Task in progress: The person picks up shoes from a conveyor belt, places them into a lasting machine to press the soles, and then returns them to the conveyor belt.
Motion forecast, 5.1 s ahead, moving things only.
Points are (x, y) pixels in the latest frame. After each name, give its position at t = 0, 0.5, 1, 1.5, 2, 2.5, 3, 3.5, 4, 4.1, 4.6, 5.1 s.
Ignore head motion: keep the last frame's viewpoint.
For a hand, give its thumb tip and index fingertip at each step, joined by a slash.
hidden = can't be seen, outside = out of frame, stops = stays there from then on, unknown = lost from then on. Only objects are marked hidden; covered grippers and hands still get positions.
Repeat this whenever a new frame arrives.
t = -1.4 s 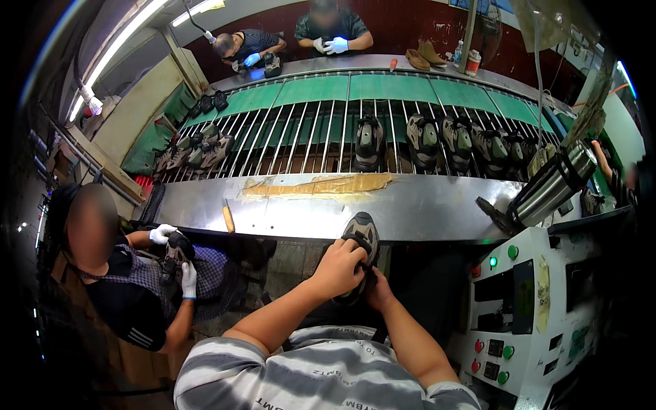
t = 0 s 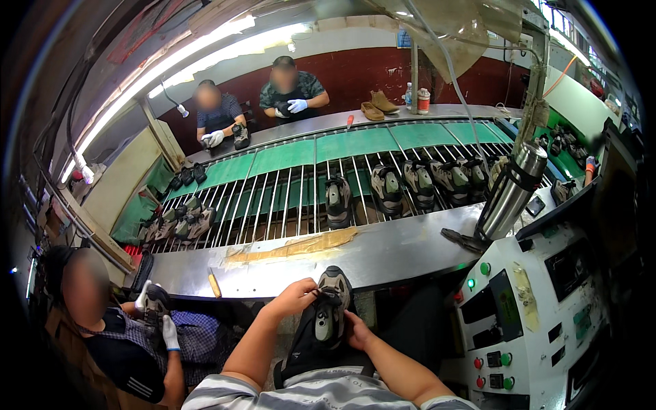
grey and black hiking shoe with green last: (329, 307) (331, 308) (330, 308) (328, 309) (329, 308) (324, 308) (335, 318) (535, 379) hidden (595, 366) (598, 359) (598, 359)
left hand: (314, 295)/(315, 294) (327, 291)/(325, 291) (328, 299)/(329, 296) (313, 291)/(321, 289) (340, 301)/(339, 296) (306, 283)/(311, 284) (311, 320)/(325, 305) (470, 348)/(474, 349) (458, 353)/(455, 355) (460, 352)/(457, 354) (461, 369)/(459, 369) (488, 380)/(485, 380)
right hand: (344, 311)/(331, 312) (344, 311)/(329, 312) (343, 311)/(329, 311) (342, 312)/(329, 312) (342, 313)/(329, 315) (340, 311)/(331, 311) (353, 317)/(353, 303) (535, 403)/(542, 376) unknown

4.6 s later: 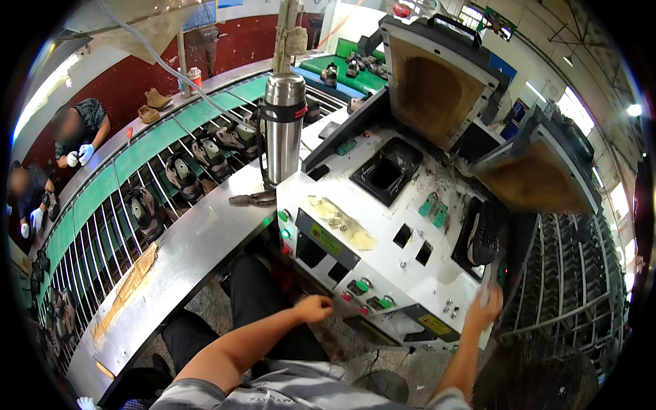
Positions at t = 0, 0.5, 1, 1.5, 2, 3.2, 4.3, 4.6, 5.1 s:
grey and black hiking shoe with green last: hidden hidden (58, 269) (58, 269) (58, 269) (60, 270) (149, 317) (169, 331) (176, 333)
left hand: (331, 311)/(331, 311) (364, 308)/(362, 309) (153, 299)/(151, 303) (146, 311)/(131, 311) (118, 308)/(119, 311) (74, 272)/(77, 276) (175, 341)/(178, 357) (214, 369)/(208, 376) (181, 344)/(169, 331)
right hand: (481, 296)/(492, 291) (453, 348)/(440, 351) (262, 255)/(266, 252) (247, 268)/(246, 262) (132, 275)/(135, 272) (126, 284)/(130, 283) (197, 306)/(177, 316) (204, 317)/(189, 332) (197, 326)/(187, 334)

